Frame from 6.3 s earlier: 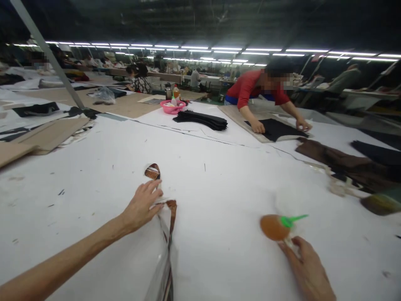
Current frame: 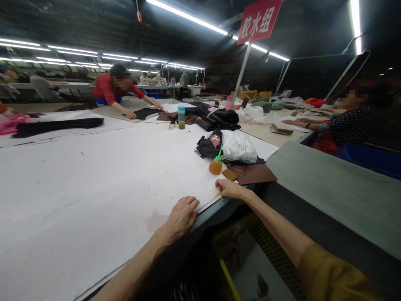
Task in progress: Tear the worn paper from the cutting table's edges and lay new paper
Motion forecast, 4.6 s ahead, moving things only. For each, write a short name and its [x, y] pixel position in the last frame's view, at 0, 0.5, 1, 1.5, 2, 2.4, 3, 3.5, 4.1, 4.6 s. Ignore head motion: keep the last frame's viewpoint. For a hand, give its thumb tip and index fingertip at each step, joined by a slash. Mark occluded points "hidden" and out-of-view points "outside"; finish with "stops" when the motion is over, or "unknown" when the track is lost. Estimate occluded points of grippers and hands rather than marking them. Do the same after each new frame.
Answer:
large worn white paper sheet: [88, 192] [88, 192] [88, 192] [88, 192] [88, 192] [88, 192] [122, 176] [123, 174] [126, 172] [132, 172]
small yellowish tape strip: [219, 194] [218, 192] [219, 205] [233, 203] hidden hidden hidden hidden hidden hidden
left hand: [196, 212]/[201, 206] [215, 201]/[215, 191] [215, 201]/[214, 191] [214, 201]/[213, 194] [213, 201]/[212, 202] [207, 188]/[212, 186] [215, 187]/[215, 187] [210, 187]/[215, 187] [209, 183]/[211, 183] [220, 194]/[219, 193]
right hand: [219, 192]/[217, 188] [219, 192]/[216, 187] [227, 208]/[220, 200] [233, 199]/[235, 205] [232, 198]/[234, 200] [225, 184]/[220, 183] [224, 179]/[219, 177] stops

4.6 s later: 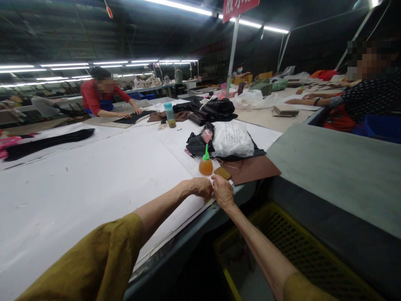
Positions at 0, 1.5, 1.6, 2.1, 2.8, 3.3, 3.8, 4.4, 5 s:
large worn white paper sheet: [88, 192] [97, 186] [94, 188] [87, 194] [48, 212] outside outside outside outside
left hand: [209, 201]/[207, 200] [201, 195]/[201, 195] [204, 196]/[205, 196] [193, 197]/[191, 184] [157, 179]/[160, 186] [172, 181]/[171, 188] outside outside outside
right hand: [216, 180]/[211, 178] [216, 182]/[210, 179] [216, 181]/[211, 179] [216, 181]/[211, 178] [216, 182]/[210, 178] [178, 219]/[176, 215] [148, 240]/[160, 233] [128, 256]/[149, 265] outside/[103, 300]

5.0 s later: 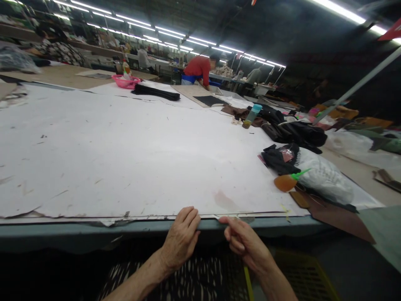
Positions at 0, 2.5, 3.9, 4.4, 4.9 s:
large worn white paper sheet: [138, 150] [107, 155] [109, 157] [112, 156] [107, 162]
left hand: [195, 230]/[203, 218] [112, 255]/[119, 239] [96, 245]/[107, 227] [95, 231]/[105, 225] [82, 235]/[94, 237]

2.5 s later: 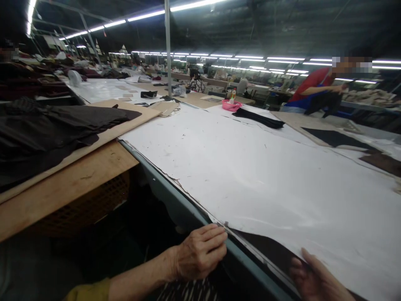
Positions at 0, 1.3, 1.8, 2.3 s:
left hand: [220, 260]/[227, 250] [207, 236]/[216, 228] [216, 227]/[220, 227] [212, 225]/[212, 231]

